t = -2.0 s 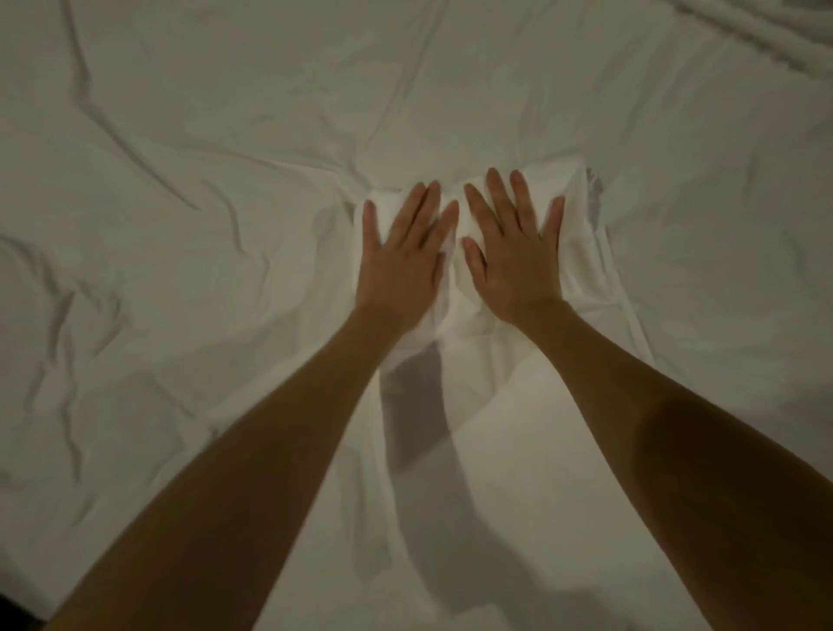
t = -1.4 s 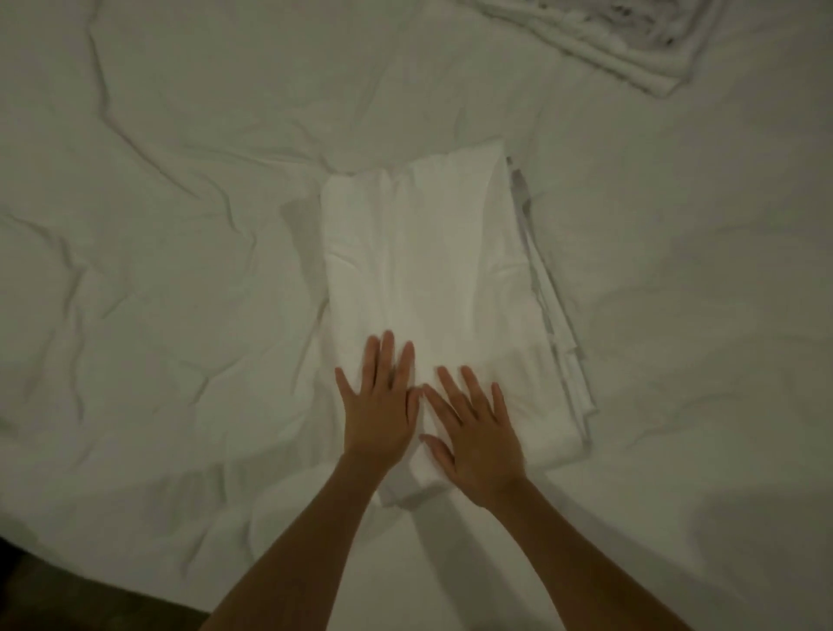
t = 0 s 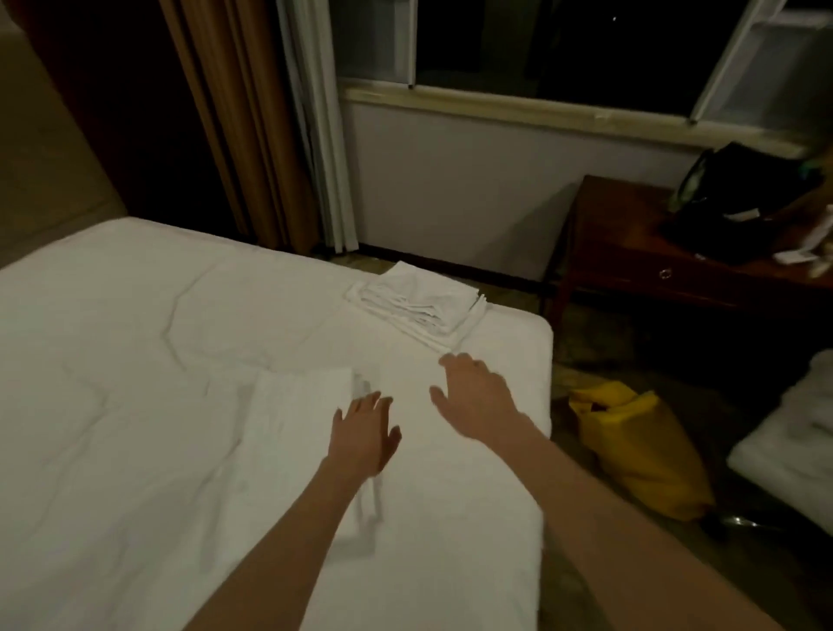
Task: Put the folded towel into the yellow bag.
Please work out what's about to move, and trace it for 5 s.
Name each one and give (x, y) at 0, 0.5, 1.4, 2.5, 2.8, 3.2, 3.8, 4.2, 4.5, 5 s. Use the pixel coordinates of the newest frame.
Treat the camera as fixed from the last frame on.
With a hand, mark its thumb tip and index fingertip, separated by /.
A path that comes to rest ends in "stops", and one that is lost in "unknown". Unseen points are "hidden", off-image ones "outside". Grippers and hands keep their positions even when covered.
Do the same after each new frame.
small folded white towel: (423, 295) (423, 295) (423, 295) (423, 295) (427, 300) (428, 295) (432, 332) (432, 392) (432, 395) (427, 375)
folded white linen with label: (410, 325) (410, 325) (410, 325) (410, 325) (467, 343) (467, 337) (467, 387) (390, 347) (388, 348) (465, 456)
left hand: (397, 423)/(389, 392) (468, 327)/(448, 293) (499, 257)/(477, 244) (415, 301)/(402, 323) (412, 301)/(393, 329) (419, 295)/(412, 304) (421, 329)/(412, 334) (408, 404)/(403, 424) (412, 412)/(385, 431) (393, 382)/(369, 376)
right hand: (431, 381)/(441, 360) (495, 417)/(500, 393) (530, 317)/(524, 304) (442, 285)/(447, 282) (436, 284)/(442, 287) (430, 282)/(436, 287) (442, 319)/(447, 324) (449, 370)/(454, 379) (449, 375)/(446, 379) (454, 363)/(448, 350)

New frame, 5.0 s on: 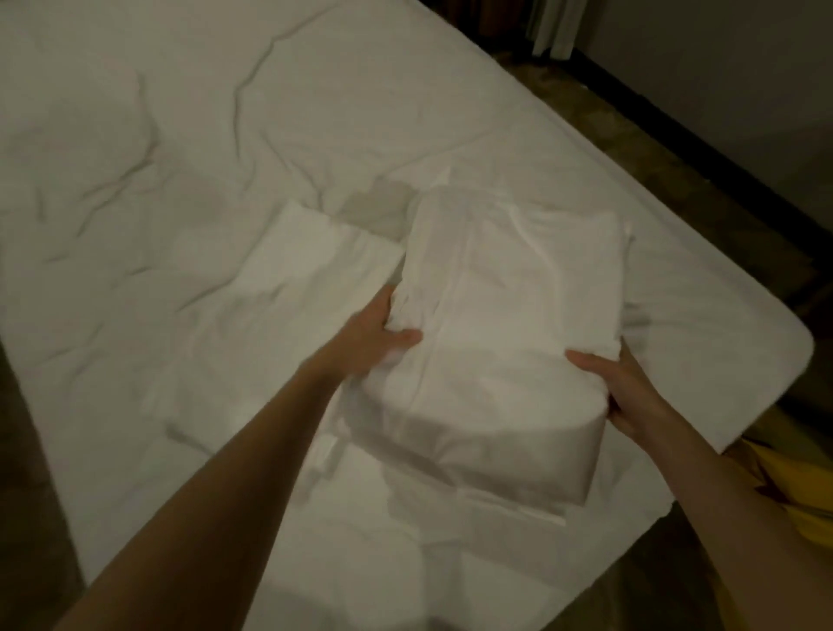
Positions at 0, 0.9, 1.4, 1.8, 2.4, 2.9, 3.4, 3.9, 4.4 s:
small folded white towel: (497, 351) (294, 338) (310, 338) (312, 346) (395, 378) (437, 403) (430, 421) (418, 422) (475, 437)
folded white linen with label: (482, 501) (305, 220) (344, 227) (340, 227) (350, 224) (398, 262) (393, 271) (399, 263) (503, 260)
large folded white sheet: (280, 319) (280, 319) (280, 319) (274, 488) (407, 522) (491, 529) (494, 537) (482, 547) (596, 592)
left hand: (426, 335)/(406, 296) (208, 329)/(202, 312) (228, 329)/(217, 325) (219, 320)/(218, 337) (302, 406)/(312, 410) (382, 385)/(359, 377) (363, 364)/(351, 377) (357, 379)/(373, 383) (459, 386)/(439, 376)
right hand: (562, 358)/(572, 322) (321, 356)/(349, 329) (340, 353)/(363, 352) (340, 354)/(337, 355) (434, 333)/(432, 330) (481, 352)/(485, 360) (473, 322)/(485, 333) (477, 344)/(480, 355) (578, 388)/(574, 389)

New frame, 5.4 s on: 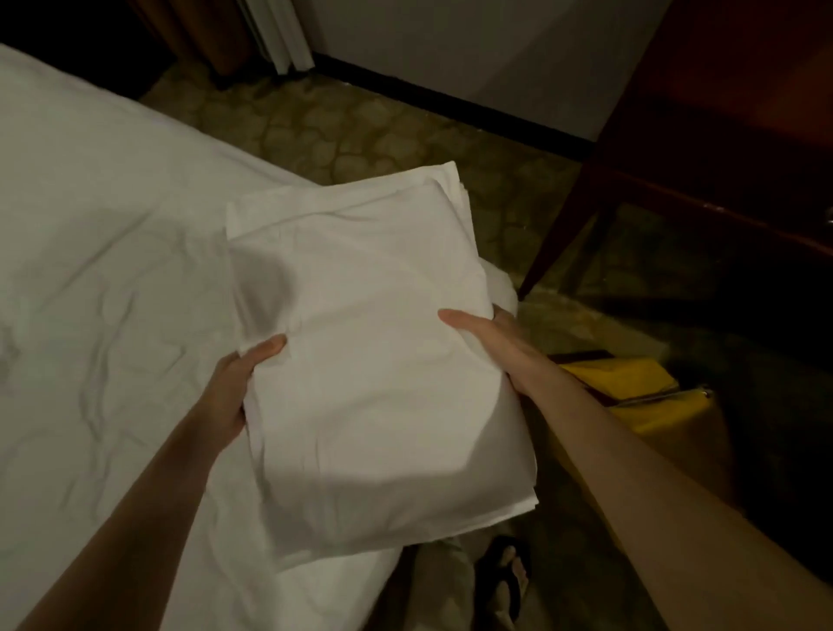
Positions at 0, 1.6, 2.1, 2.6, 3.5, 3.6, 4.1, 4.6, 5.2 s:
small folded white towel: (377, 371) (367, 333) stops
folded white linen with label: (345, 195) (402, 217) stops
yellow drawstring bag: (651, 423) (651, 423) (642, 436) (636, 443) (586, 433) (583, 438) (569, 435) (565, 427) (548, 425)
left hand: (283, 346)/(299, 345) (625, 491)/(623, 450) (593, 415)/(592, 401) (576, 416)/(564, 412) (529, 405)/(533, 396) (522, 412)/(526, 402) (526, 454)/(531, 421) (541, 507)/(563, 468) (482, 492)/(471, 456)
right hand: (441, 311)/(455, 305) (663, 432)/(671, 405) (602, 420)/(600, 402) (586, 438)/(586, 427) (583, 560)/(587, 553) (577, 573)/(575, 552) (565, 569)/(558, 528) (557, 555)/(534, 511) (552, 548)/(545, 502)

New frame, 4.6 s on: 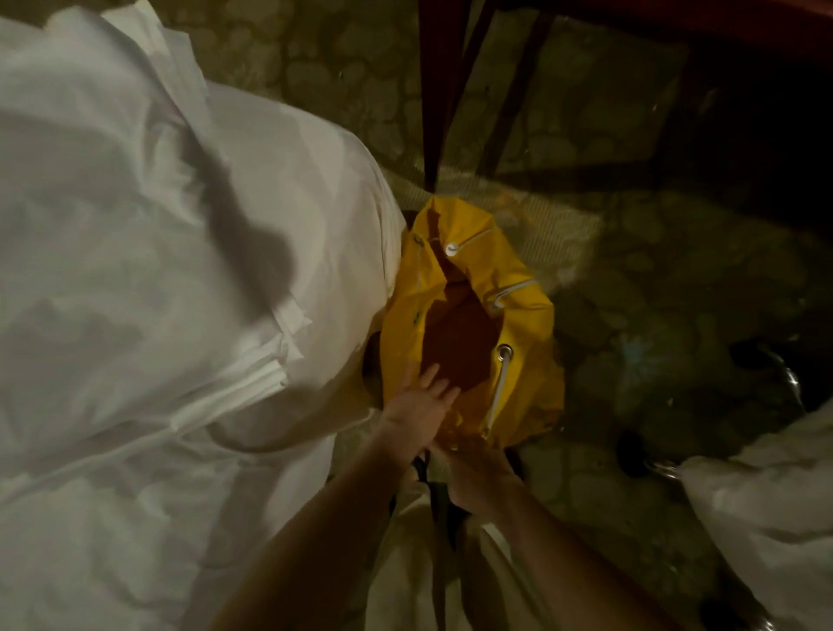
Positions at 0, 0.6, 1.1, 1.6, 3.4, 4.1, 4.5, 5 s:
yellow drawstring bag: (471, 325) (454, 327) (454, 332) (453, 337) (463, 348) (494, 305) (487, 302) (461, 291)
left hand: (432, 421)/(457, 373) (370, 417)/(357, 379) (431, 398)/(401, 399) (380, 393)/(372, 368) (351, 402)/(355, 364) (349, 352)/(343, 281) (349, 375)/(341, 301) (372, 359)/(372, 318)
right hand: (448, 473)/(423, 427) (448, 463)/(442, 414) unknown

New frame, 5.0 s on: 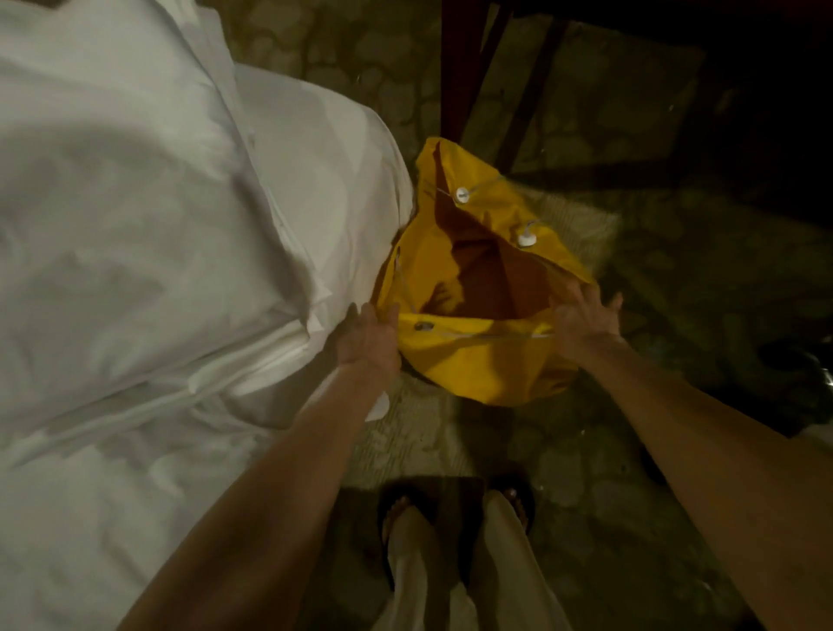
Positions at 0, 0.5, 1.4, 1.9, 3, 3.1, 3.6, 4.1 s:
small folded white towel: (130, 208) (130, 208) (166, 235) (163, 237) (147, 223) (142, 219) (220, 204) (363, 143)
yellow drawstring bag: (482, 280) (501, 254) stops
left hand: (393, 340)/(392, 300) (339, 205)/(326, 187) (17, 219)/outside (6, 210)/outside (31, 182)/(27, 193) (28, 182)/(23, 196) (105, 179)/(19, 206) (272, 114)/(234, 88)
right hand: (556, 330)/(551, 296) (407, 220)/(422, 182) (135, 133)/(217, 147) (136, 116)/(191, 54) (149, 159)/(206, 152) (139, 143)/(186, 127) (260, 162)/(303, 169) (451, 93)/(468, 74)

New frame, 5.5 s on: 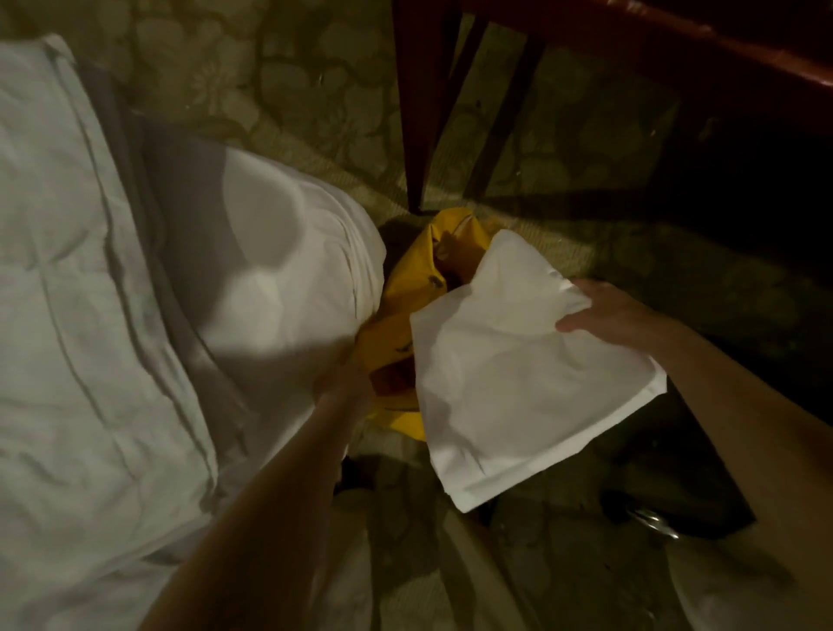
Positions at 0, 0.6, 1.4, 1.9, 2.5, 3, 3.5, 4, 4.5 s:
small folded white towel: (521, 371) (522, 382) (524, 428) (532, 442) (576, 464) (442, 400) (409, 425) (419, 403) (427, 402)
yellow drawstring bag: (410, 319) (415, 325) (423, 344) (426, 351) (435, 349) (432, 282) (450, 398) (427, 396) (427, 404)
left hand: (365, 374)/(356, 353) (394, 390)/(390, 379) (343, 399)/(334, 391) (362, 423)/(355, 407) (361, 404)/(345, 385) (410, 462)/(369, 406) (371, 470)/(357, 430) (365, 485)/(358, 428) (352, 482)/(342, 430)
right hand: (554, 319)/(568, 274) (549, 347)/(565, 301) (561, 395)/(577, 345) (572, 403)/(589, 351) (615, 417)/(627, 362) (459, 344)/(474, 302) (420, 369)/(436, 336) (447, 340)/(458, 321) (464, 370)/(478, 343)

